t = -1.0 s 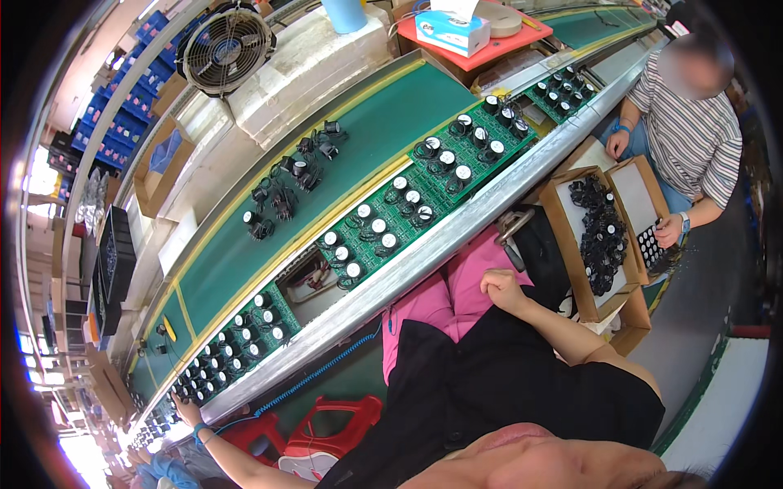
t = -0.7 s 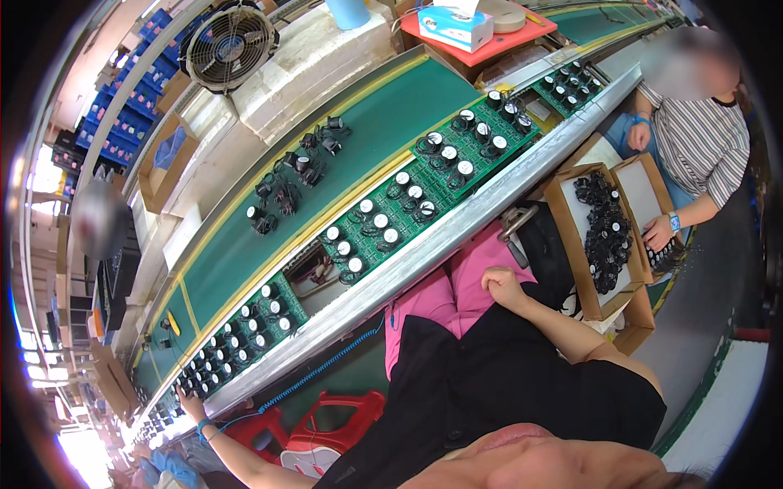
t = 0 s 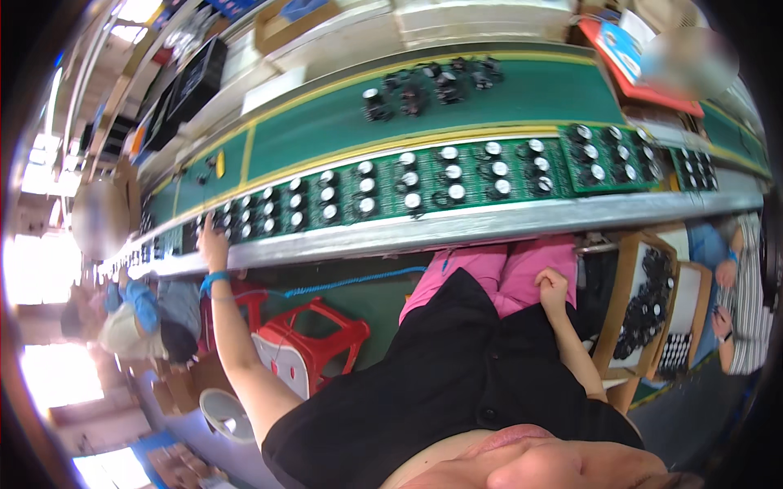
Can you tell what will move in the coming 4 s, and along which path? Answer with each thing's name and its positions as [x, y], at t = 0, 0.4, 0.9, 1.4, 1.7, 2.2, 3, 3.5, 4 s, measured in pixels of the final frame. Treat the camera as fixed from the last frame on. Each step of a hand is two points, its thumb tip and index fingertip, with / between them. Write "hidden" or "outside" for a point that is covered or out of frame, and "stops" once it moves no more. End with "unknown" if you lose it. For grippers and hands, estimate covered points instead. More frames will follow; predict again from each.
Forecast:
green circuit board with round components: [215, 227] [215, 223] [220, 219] [218, 226] [225, 224] [242, 218] [300, 198] [345, 189] [436, 170]
green circuit board with round components: [269, 210] [275, 205] [285, 201] [282, 208] [299, 202] [328, 191] [427, 170] [492, 161] [593, 157]
green circuit board with round components: [367, 187] [379, 182] [393, 178] [391, 185] [418, 176] [460, 165] [566, 155] [621, 157] [692, 164]
green circuit board with round components: [495, 169] [506, 167] [512, 166] [520, 168] [551, 161] [587, 155] [645, 158] [667, 160] [692, 160]
green circuit board with round components: [615, 156] [621, 155] [626, 153] [628, 155] [645, 152] [662, 149] [700, 158] [716, 161] [737, 165]
green circuit board with round components: [695, 170] [695, 170] [695, 170] [695, 170] [695, 170] [706, 162] [728, 169] [739, 172] [753, 176]
left hand: [218, 232]/[209, 213] [196, 248]/[183, 231] [190, 222]/[191, 234] [186, 227]/[197, 234] [190, 225]/[201, 232] [201, 221]/[210, 225] [242, 207]/[251, 200] [272, 205]/[283, 193] [342, 192]/[350, 177]
right hand: [545, 280]/[539, 281] [552, 280]/[545, 282] [553, 278]/[546, 281] [521, 287]/[513, 287] [516, 286]/[508, 287] [515, 286]/[508, 286] [511, 286]/[505, 286] stops

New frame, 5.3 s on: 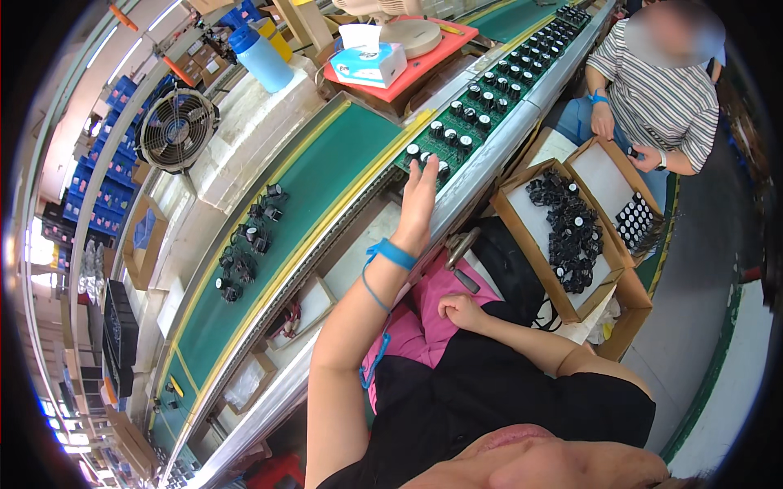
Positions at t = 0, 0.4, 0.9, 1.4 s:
green circuit board with round components: [450, 136] [480, 108] [462, 99] [451, 142]
green circuit board with round components: [502, 83] [523, 66] [499, 53] [506, 94]
green circuit board with round components: [533, 54] [550, 41] [524, 23] [541, 62]
left hand: [434, 156]/[412, 166] [475, 122]/[449, 129] [461, 115]/[439, 119] [277, 322]/[249, 313]
right hand: [447, 309]/[442, 313] [448, 311]/[443, 314] [447, 309]/[443, 315] [462, 289]/[457, 297]

